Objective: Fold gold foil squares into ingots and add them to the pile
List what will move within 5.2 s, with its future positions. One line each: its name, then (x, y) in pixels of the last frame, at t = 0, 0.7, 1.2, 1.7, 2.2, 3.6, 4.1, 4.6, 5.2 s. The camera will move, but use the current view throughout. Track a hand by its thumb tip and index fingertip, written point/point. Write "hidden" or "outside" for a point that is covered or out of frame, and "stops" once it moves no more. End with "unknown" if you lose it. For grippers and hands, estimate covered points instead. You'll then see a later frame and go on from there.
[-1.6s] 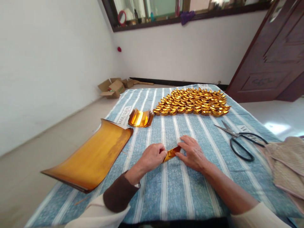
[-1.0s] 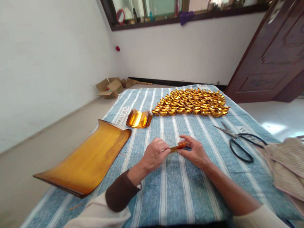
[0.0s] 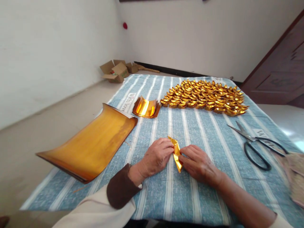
folded gold foil piece: (177, 154) (175, 148) (175, 147) (175, 147) (175, 147) (173, 143) (174, 143) (173, 142) (173, 141)
left hand: (174, 153)/(177, 153) (177, 155)/(175, 155) (172, 153)/(175, 155) (173, 147)/(174, 147) (170, 143)/(172, 137) (174, 140)/(175, 142) (175, 140)/(176, 143) (174, 137)/(175, 142) (175, 135)/(175, 140)
right hand: (182, 160)/(178, 162) (180, 156)/(177, 158) (177, 152)/(179, 157) (176, 152)/(180, 156) (177, 152)/(180, 156) (176, 147)/(179, 153) (177, 146)/(180, 152) (177, 145)/(180, 151) (177, 144)/(179, 150)

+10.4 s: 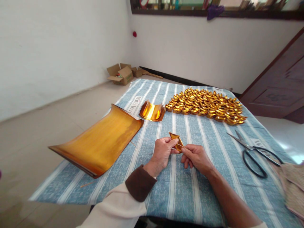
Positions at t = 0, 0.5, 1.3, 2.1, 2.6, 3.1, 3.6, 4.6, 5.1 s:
folded gold foil piece: (178, 143) (181, 140) (181, 153) (179, 150) (178, 147) (177, 148) (179, 146) (179, 144) (180, 144)
left hand: (180, 139)/(179, 142) (180, 141)/(183, 142) (177, 154)/(183, 156) (177, 151)/(182, 150) (173, 152)/(178, 146) (170, 145)/(175, 141) (175, 144)/(178, 143) (179, 143)/(181, 144) (180, 142)/(181, 144)
right hand: (180, 148)/(182, 157) (182, 148)/(182, 141) (183, 156)/(183, 159) (182, 156)/(178, 156) (179, 152)/(179, 154) (178, 151)/(181, 154) (179, 150)/(181, 153) (181, 149)/(181, 152) (181, 146)/(181, 150)

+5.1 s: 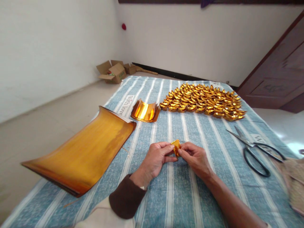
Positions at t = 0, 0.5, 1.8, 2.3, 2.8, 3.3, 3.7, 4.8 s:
folded gold foil piece: (176, 148) (177, 148) (178, 147) (177, 148) (174, 146) (168, 142) (161, 139) (162, 138)
left hand: (177, 146)/(178, 148) (179, 146)/(180, 148) (179, 147)/(182, 149) (180, 148)/(180, 150) (174, 144)/(174, 146) (166, 141)/(167, 142) (160, 138)/(161, 139) (161, 137)/(161, 139)
right hand: (178, 150)/(179, 154) (179, 149)/(179, 153) (177, 151)/(179, 158) (177, 151)/(179, 157) (177, 153)/(178, 148) (169, 146)/(171, 149) (162, 143)/(166, 147) (160, 144)/(165, 149)

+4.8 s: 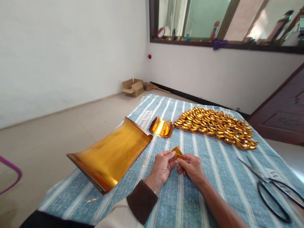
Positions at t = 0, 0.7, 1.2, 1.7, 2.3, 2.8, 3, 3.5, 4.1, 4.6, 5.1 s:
left hand: (176, 152)/(176, 153) (178, 152)/(177, 155) (180, 153)/(179, 156) (178, 153)/(178, 153) (178, 154)/(178, 154) (179, 153)/(181, 153) (179, 153)/(181, 152) (180, 153)/(182, 152) (180, 154)/(182, 153) (182, 155)/(184, 155) (182, 155)/(184, 156)
right hand: (176, 158)/(179, 163) (178, 157)/(180, 162) (178, 158)/(180, 164) (179, 161)/(181, 154) (182, 161)/(179, 153) (182, 160)/(180, 151) (182, 160)/(180, 151) (182, 161)/(180, 155) (184, 161)/(179, 158) (185, 161)/(181, 161) (184, 161)/(180, 162)

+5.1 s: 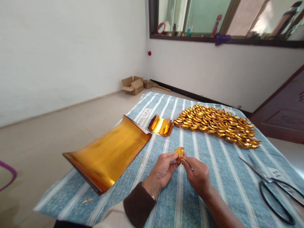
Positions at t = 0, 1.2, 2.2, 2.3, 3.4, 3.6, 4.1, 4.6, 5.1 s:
left hand: (181, 155)/(183, 155) (181, 154)/(183, 159) (181, 159)/(183, 158) (181, 159)/(184, 159) (180, 163)/(187, 160) (179, 162)/(187, 161) (176, 158)/(180, 155) stops
right hand: (184, 161)/(179, 162) (184, 157)/(181, 156) (182, 157)/(185, 148) (183, 157)/(183, 150) (182, 158)/(180, 154) (183, 157)/(181, 153) (183, 155)/(181, 153) (181, 160)/(178, 155) (181, 161)/(177, 157)

